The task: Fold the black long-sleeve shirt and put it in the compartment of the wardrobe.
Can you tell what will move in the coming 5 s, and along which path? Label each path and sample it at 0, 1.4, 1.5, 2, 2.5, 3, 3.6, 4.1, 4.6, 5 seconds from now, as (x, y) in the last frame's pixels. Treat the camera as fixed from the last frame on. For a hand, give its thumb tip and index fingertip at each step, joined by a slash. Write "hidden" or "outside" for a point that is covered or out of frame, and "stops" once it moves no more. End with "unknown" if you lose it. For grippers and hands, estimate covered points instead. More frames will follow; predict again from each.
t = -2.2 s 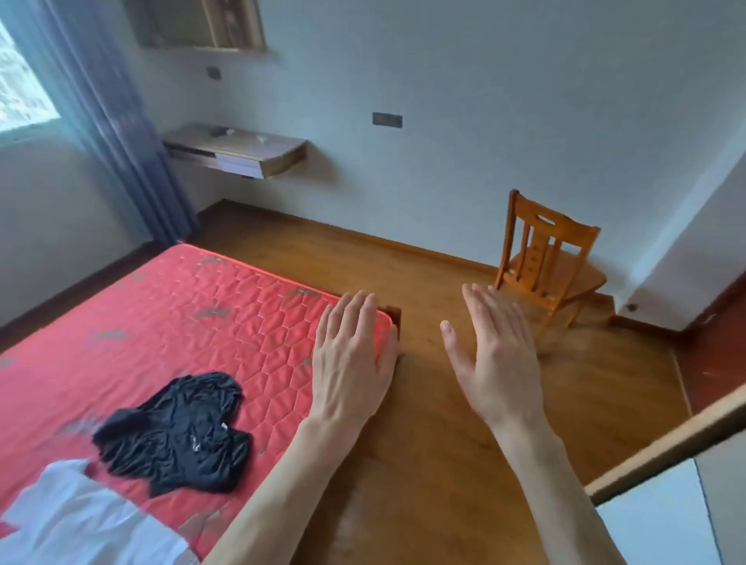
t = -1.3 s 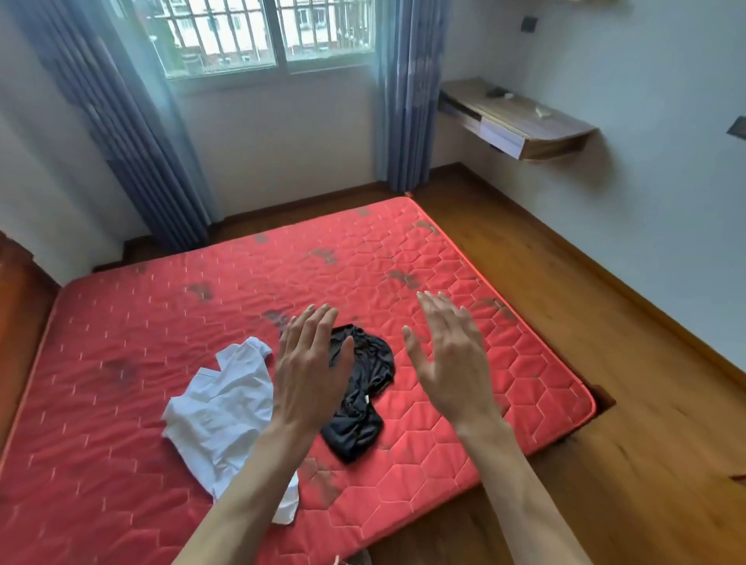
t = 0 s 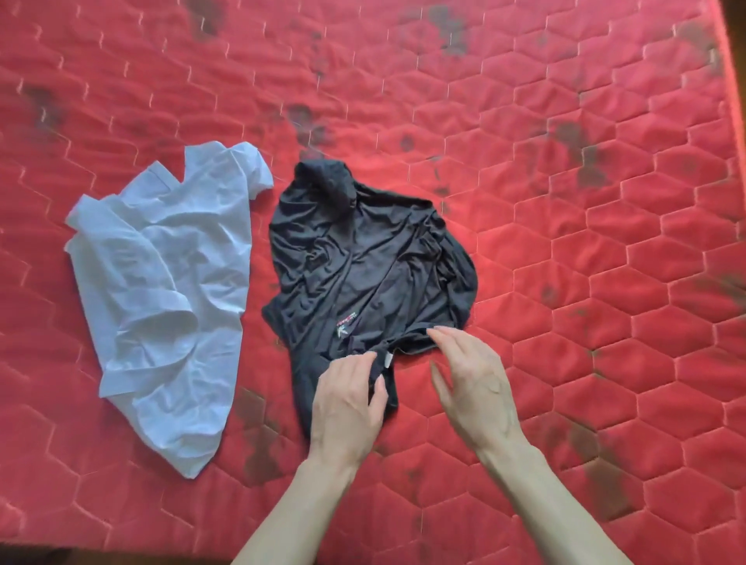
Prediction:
black long-sleeve shirt: (367, 285) (368, 280) (375, 275) (499, 295) outside hidden hidden hidden hidden hidden
left hand: (380, 385)/(375, 361) (360, 421)/(371, 410) (339, 442)/(358, 423) (261, 431)/(330, 376) unknown
right hand: (438, 367)/(430, 333) (504, 329)/(509, 324) (533, 316)/(543, 315) outside unknown

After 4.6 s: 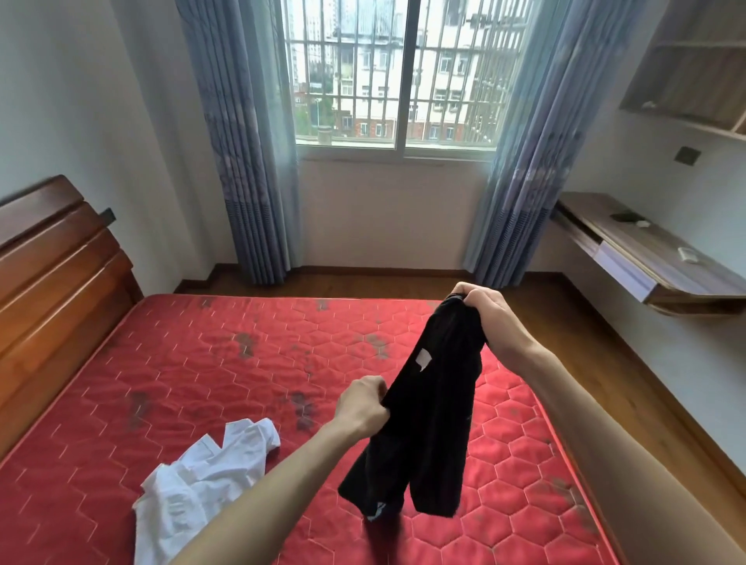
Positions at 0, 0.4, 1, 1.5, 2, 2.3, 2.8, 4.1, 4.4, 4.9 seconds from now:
black long-sleeve shirt: (425, 414) (414, 404) (394, 404) (409, 414) (388, 389) (386, 354) (416, 415) (391, 495) (387, 480) (385, 474)
left hand: (392, 398)/(385, 403) (326, 383)/(346, 390) (328, 316)/(341, 324) (338, 323)/(332, 319) (330, 308)/(315, 320) (311, 296)/(303, 290) (337, 388)/(314, 406) (350, 422)/(347, 428) (349, 407)/(346, 412) (347, 389)/(343, 393)
right hand: (463, 302)/(459, 317) (483, 316)/(490, 332) (501, 328)/(497, 338) (504, 376)/(480, 357) (482, 309)/(488, 326) (486, 280)/(496, 285) (496, 395)/(492, 396) (449, 426)/(457, 431) (436, 408)/(445, 413) (427, 391)/(433, 394)

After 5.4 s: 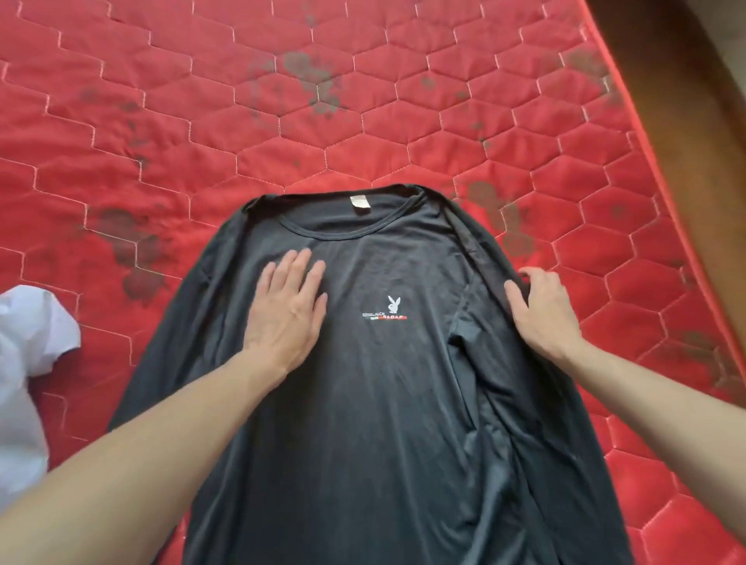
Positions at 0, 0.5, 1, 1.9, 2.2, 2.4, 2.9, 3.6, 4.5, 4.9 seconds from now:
black long-sleeve shirt: (356, 408) (355, 412) (392, 383) (457, 383) (460, 380) (446, 352) (488, 330) (441, 370) (364, 416) (357, 401)
left hand: (318, 297)/(312, 266) (450, 365)/(431, 333) (532, 312)/(514, 280) (551, 248)/(549, 247) (573, 262)/(570, 243) (615, 312)/(621, 294) (624, 261)/(617, 257) (564, 307)/(539, 271) (335, 288)/(353, 300) (319, 289)/(307, 306)
right hand: (508, 288)/(521, 279) (595, 351)/(601, 363) (637, 319)/(638, 328) (736, 330)/outside (738, 300)/(741, 292) outside/(733, 321) outside outside (396, 316)/(391, 292) (536, 275)/(501, 242)

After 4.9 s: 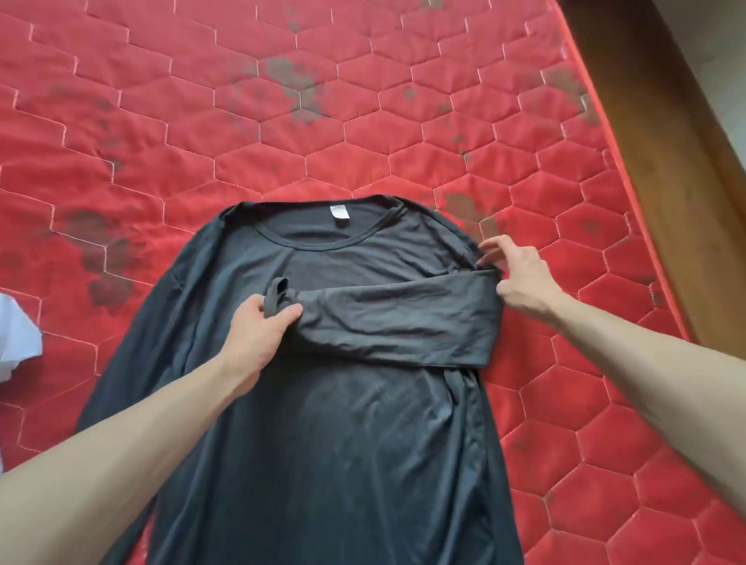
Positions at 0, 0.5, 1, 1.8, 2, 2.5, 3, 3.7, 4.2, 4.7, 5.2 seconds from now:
black long-sleeve shirt: (332, 414) (337, 409) (329, 410) (359, 399) (364, 405) (378, 399) (370, 407) (355, 404) (356, 394) (352, 403) (368, 406)
left hand: (296, 300)/(283, 317) (223, 306)/(215, 315) (182, 299)/(175, 329) (152, 357)/(128, 347) (123, 356)/(108, 375) (76, 437)/(62, 448) outside outside outside outside outside/(30, 339)
right hand: (513, 291)/(480, 256) (490, 251)/(484, 254) (479, 249)/(502, 238) (401, 308)/(406, 286) (286, 336)/(277, 304) (207, 313)/(214, 291) (161, 388)/(143, 335) (26, 361)/(3, 307) outside outside (78, 379)/(28, 311)

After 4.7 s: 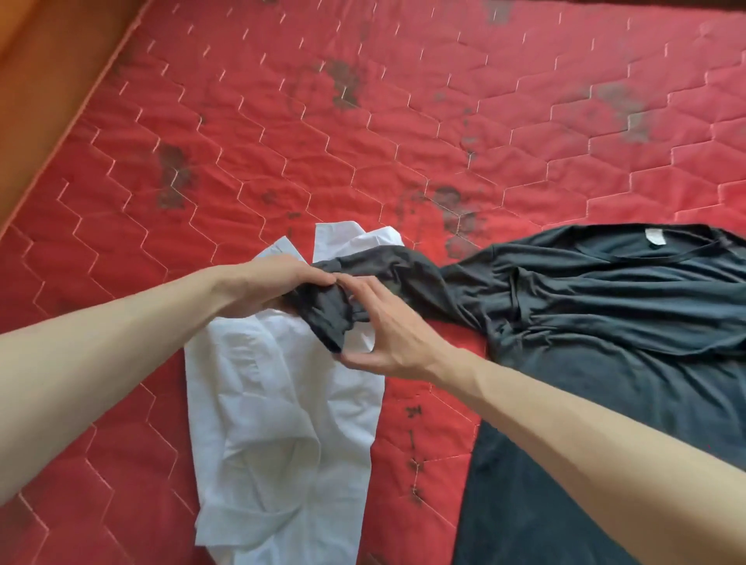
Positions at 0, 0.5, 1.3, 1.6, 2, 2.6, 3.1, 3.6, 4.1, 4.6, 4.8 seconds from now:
black long-sleeve shirt: (606, 408) (633, 417) (574, 417) (573, 411) (576, 403) (576, 395) (567, 404) stops
left hand: (333, 281)/(337, 301) (537, 209)/(516, 265) (544, 287)/(536, 274) (532, 262)/(518, 258) (522, 244)/(501, 234) (559, 202)/(552, 204) (596, 310)/(595, 279) (578, 442)/(583, 396) outside/(557, 525) outside/(524, 563) outside/(523, 553)
right hand: (342, 351)/(339, 276) (563, 301)/(537, 245) outside outside outside (723, 232)/(723, 234) (713, 340)/(706, 316) (679, 454)/(687, 411) outside outside outside

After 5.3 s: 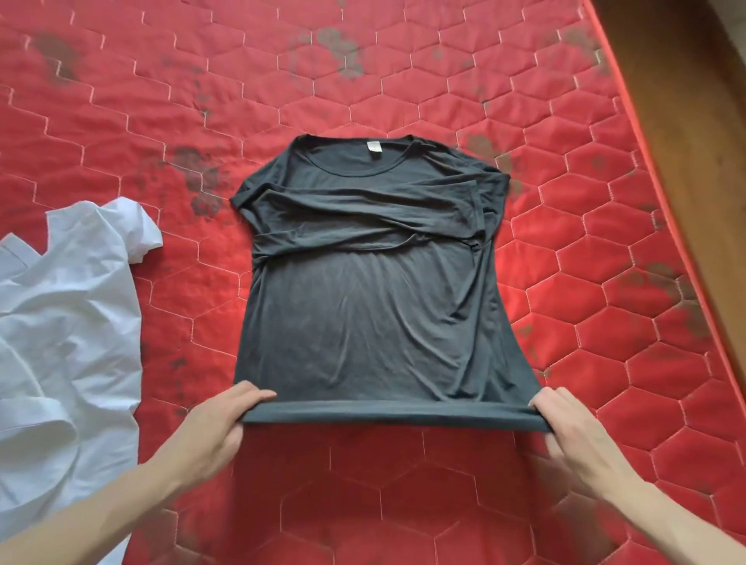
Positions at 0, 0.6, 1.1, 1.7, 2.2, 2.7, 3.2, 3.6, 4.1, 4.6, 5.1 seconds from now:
black long-sleeve shirt: (379, 285) (373, 272) (374, 258) (371, 249) (372, 248) (373, 272) (385, 346) (388, 320) (384, 287) stops
left hand: (229, 423)/(277, 394) (252, 287)/(254, 281) (240, 243)/(250, 250) (292, 326)/(290, 303) (273, 340)/(291, 322) (219, 415)/(251, 369) (221, 451)/(236, 455) (227, 384)/(230, 386) (236, 252)/(237, 261) (255, 232)/(249, 219) (326, 294)/(313, 259)
right hand: (550, 428)/(535, 422) (503, 275)/(480, 266) (479, 245)/(477, 240) (454, 281)/(451, 272) (480, 322)/(462, 284) (526, 368)/(491, 326) (573, 467)/(523, 447) (549, 353)/(542, 358) (513, 228)/(512, 238) (492, 220)/(503, 208) (428, 279)/(438, 250)

